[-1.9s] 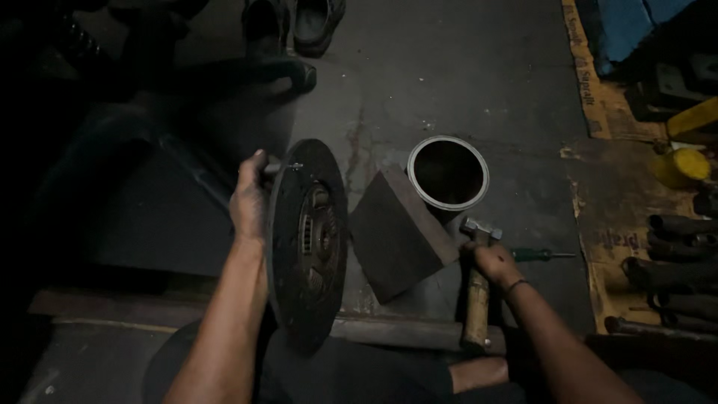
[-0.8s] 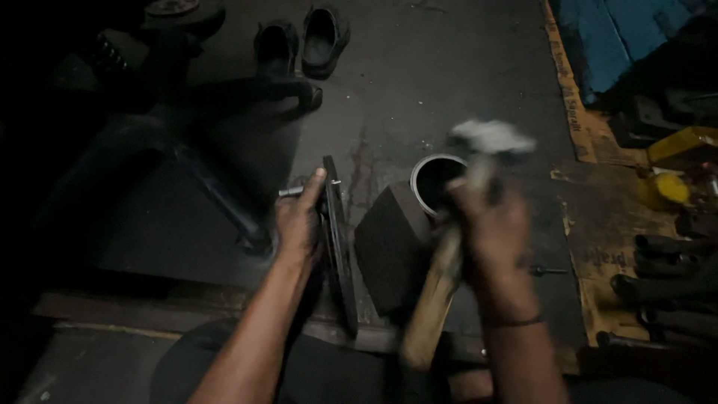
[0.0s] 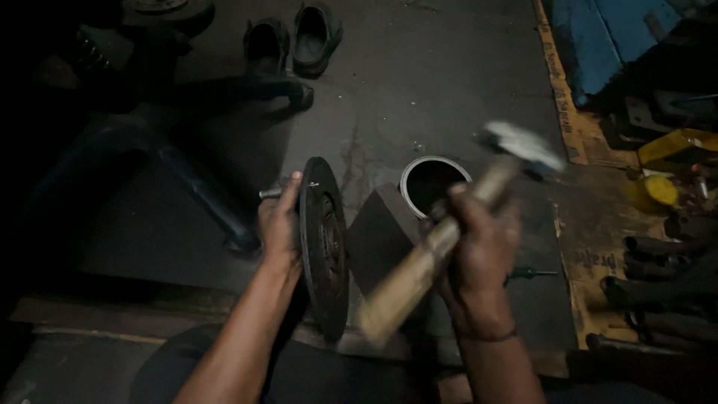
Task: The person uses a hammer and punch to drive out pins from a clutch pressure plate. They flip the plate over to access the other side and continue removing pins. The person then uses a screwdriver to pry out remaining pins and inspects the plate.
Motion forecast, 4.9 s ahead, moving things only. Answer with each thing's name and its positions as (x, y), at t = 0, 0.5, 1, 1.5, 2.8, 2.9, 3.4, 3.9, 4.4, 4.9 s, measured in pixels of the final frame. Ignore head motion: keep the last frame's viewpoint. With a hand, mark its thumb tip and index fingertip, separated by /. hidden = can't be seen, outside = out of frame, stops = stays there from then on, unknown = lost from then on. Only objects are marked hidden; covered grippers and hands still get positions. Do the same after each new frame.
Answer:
round clutch plate with springs: (324, 247) (328, 242) (318, 239) (334, 236) (359, 217) (355, 220) (352, 228) (334, 238) (318, 245) (315, 265)
wooden-handled hammer: (454, 230) (382, 269) (368, 275) (457, 225) (383, 252) (378, 250) (370, 283) (366, 302) (362, 296) (484, 286)
slim steel pin punch: (270, 194) (281, 188) (266, 195) (278, 192) (167, 393) (167, 393) (163, 328) (159, 246) (262, 225) (251, 227)
left hand: (295, 174)/(309, 186) (306, 168)/(318, 184) (295, 177)/(312, 205) (298, 176)/(316, 199) (161, 238)/(174, 222) (130, 312)/(114, 327) (184, 364)/(177, 360) (195, 234)/(191, 237) (290, 225)/(285, 223) (213, 206)/(249, 211)
right hand: (455, 193)/(479, 184) (355, 255)/(374, 205) (345, 260)/(360, 216) (456, 203)/(485, 202) (371, 243)/(402, 210) (370, 247)/(411, 206) (359, 243)/(377, 206) (336, 276)/(368, 230) (317, 298)/(355, 240) (478, 256)/(502, 236)

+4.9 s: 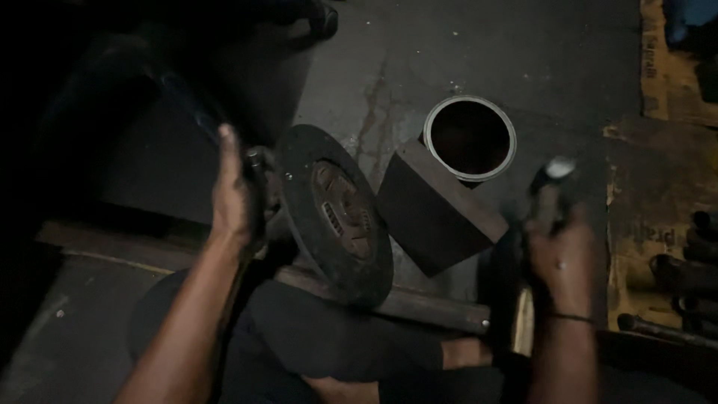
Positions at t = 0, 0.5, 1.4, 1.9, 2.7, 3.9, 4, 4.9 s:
round clutch plate with springs: (334, 215) (335, 218) (322, 214) (321, 212) (343, 218) (355, 205) (351, 204) (349, 166)
wooden-handled hammer: (536, 258) (486, 265) stops
slim steel pin punch: (256, 163) (268, 169) (325, 165) (312, 161) (332, 153) (359, 156) (355, 160) (321, 166)
left hand: (217, 137)/(263, 148) (234, 140)/(278, 172) (251, 145)/(295, 147) (261, 147)/(300, 145) (330, 199)/(285, 144) (336, 204)/(318, 139) (334, 206)/(313, 137) (335, 189)/(318, 133)
right hand: (530, 222)/(563, 201) (493, 180)/(495, 170) (361, 150)/(354, 150) (329, 154)/(338, 147) (314, 151)/(331, 148) (359, 167)/(360, 158) (359, 172)/(359, 164) (326, 189)/(341, 177)

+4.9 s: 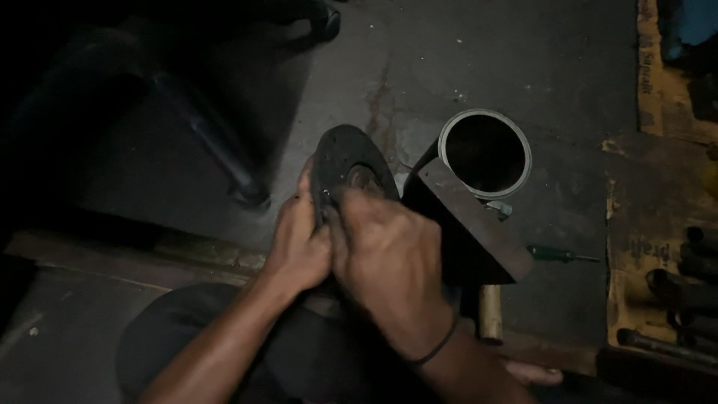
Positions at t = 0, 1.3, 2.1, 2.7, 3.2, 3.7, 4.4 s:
round clutch plate with springs: (352, 185) (350, 183) (354, 225) (352, 212) (354, 219) (361, 215) (417, 213)
slim steel pin punch: (334, 200) (334, 203) (360, 170) (345, 206) (350, 196) (384, 230) (480, 241)
left hand: (337, 209)/(320, 149) (334, 213)/(310, 159) (333, 223)/(316, 164) (336, 223)/(312, 161) (344, 232)/(321, 161) (350, 211)/(325, 160) (352, 218)/(340, 197)
right hand: (332, 215)/(348, 203) (330, 198)/(357, 205) (373, 184)/(360, 173) (354, 214)/(350, 209) (359, 207)/(351, 198) (330, 281)/(380, 221) (442, 238)/(463, 214)

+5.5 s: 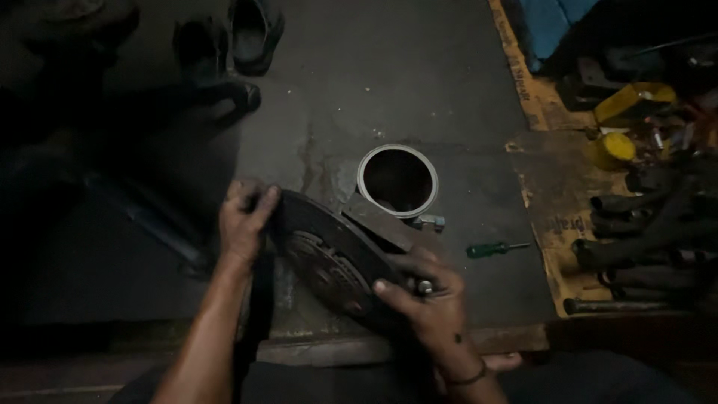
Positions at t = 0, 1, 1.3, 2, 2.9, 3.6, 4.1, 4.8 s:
round clutch plate with springs: (334, 260) (339, 276) (335, 272) (333, 275) (332, 253) (351, 209) stops
slim steel pin punch: (425, 287) (492, 244) (454, 240) (490, 212) hidden hidden hidden (432, 139)
dark rectangular metal block: (387, 230) (387, 230) (426, 240) (392, 181) (475, 188) stops
small steel socket: (251, 200) (249, 196) (241, 196) (241, 194) hidden (314, 100) (333, 95) (374, 100)
left hand: (279, 188)/(271, 190) (286, 179)/(253, 196) (274, 179)/(241, 205) (272, 174)/(243, 206) (285, 151)/(242, 160) (345, 111)/(313, 107) (351, 103)/(334, 99) (390, 108)/(373, 102)
right hand: (377, 285)/(381, 258) (457, 245)/(472, 235) (425, 245)/(448, 216) (479, 178)/(458, 183) (415, 273)/(416, 266) (426, 254)/(411, 255) (429, 252)/(419, 251) (451, 140)/(444, 122)

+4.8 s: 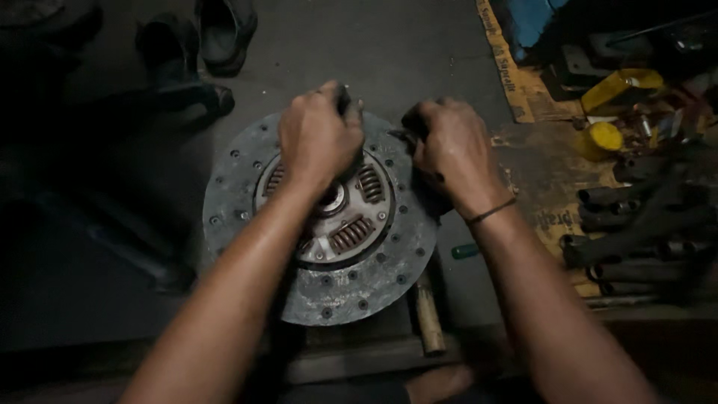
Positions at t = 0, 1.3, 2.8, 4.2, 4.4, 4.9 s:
slim steel pin punch: (404, 136) hidden (401, 134) (393, 149) (411, 130) (416, 106)
left hand: (357, 104)/(340, 99) (360, 132)/(352, 104) (360, 133)/(343, 108) (366, 113)/(340, 81) (360, 106)/(338, 113) (354, 111)/(340, 109)
right hand: (423, 136)/(416, 117) (417, 135)/(416, 130) (410, 138)/(417, 128) (395, 156)/(408, 144) (413, 143)/(424, 137) (410, 127)/(411, 120)

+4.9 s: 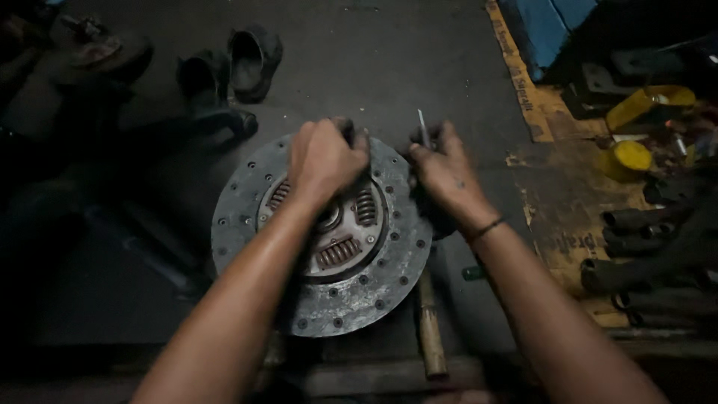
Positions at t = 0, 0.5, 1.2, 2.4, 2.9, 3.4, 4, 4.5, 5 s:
slim steel pin punch: (424, 130) (413, 162) (428, 147) (432, 142) (436, 140) (423, 150) (420, 153) (437, 144) (447, 165)
small steel socket: (346, 129) (334, 118) (412, 140) hidden hidden hidden hidden hidden (437, 155)
left hand: (361, 136)/(350, 134) (355, 103)/(342, 130) (237, 171)/(184, 163) (253, 229)/(266, 227) (252, 226)/(270, 228) (253, 229)/(262, 232) (253, 228)/(260, 234) (257, 230)/(267, 228) (256, 231)/(268, 226)
right hand: (418, 150)/(420, 143) (386, 172)/(394, 161) (411, 152)/(418, 136) (427, 152)/(430, 144) (425, 149)/(423, 135) (415, 161)/(415, 142) (413, 164)/(412, 153) (428, 145)/(455, 126) (446, 148)/(433, 155)

